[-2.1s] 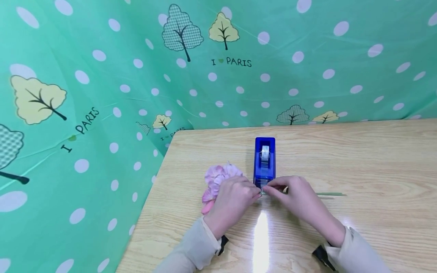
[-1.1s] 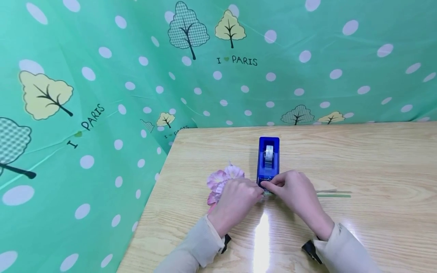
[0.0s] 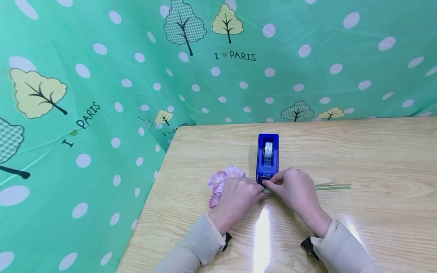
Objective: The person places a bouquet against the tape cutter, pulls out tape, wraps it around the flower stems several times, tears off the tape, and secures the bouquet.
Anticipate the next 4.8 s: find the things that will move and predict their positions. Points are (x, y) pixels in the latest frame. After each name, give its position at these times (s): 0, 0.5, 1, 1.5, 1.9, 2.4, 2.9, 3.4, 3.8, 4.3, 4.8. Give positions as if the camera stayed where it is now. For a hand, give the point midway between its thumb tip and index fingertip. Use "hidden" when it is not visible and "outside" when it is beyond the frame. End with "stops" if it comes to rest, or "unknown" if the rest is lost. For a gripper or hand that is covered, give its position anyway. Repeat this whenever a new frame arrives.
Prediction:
pink artificial flower bouquet: (262, 191) (264, 197) (265, 196) (264, 194) (263, 191) (258, 185) (252, 176) (252, 172) (256, 176) (257, 178) (256, 180)
left hand: (260, 196) (262, 199) (264, 198) (263, 198) (261, 195) (256, 189) (249, 180) (249, 177) (253, 181) (254, 184) (258, 184)
right hand: (265, 185) (267, 192) (269, 192) (270, 190) (277, 187) (271, 170) (258, 186) (260, 182) (259, 173) (261, 182) (264, 179)

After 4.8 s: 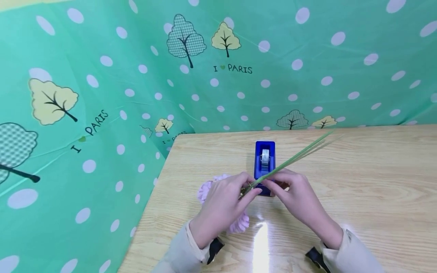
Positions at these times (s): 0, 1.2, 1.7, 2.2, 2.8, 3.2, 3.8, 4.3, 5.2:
left hand: (256, 189) (253, 183) (253, 184) (253, 185) (253, 185) (254, 187) (242, 187) (248, 184) (253, 176)
right hand: (261, 184) (258, 188) (258, 188) (257, 189) (257, 190) (259, 188) (259, 189) (268, 197) (261, 205)

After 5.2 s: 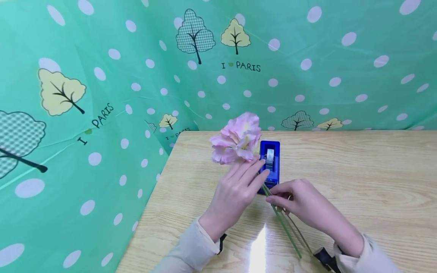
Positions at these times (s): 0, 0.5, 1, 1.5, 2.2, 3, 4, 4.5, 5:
pink artificial flower bouquet: (259, 177) (266, 167) (276, 164) (284, 166) (304, 168) (338, 169) (355, 178) (352, 183) hidden
left hand: (260, 175) (263, 182) (280, 201) (287, 201) (306, 206) (340, 209) (361, 216) (362, 219) unknown
right hand: (267, 204) (269, 189) (275, 184) (281, 184) (301, 186) (335, 188) (353, 196) (353, 200) unknown

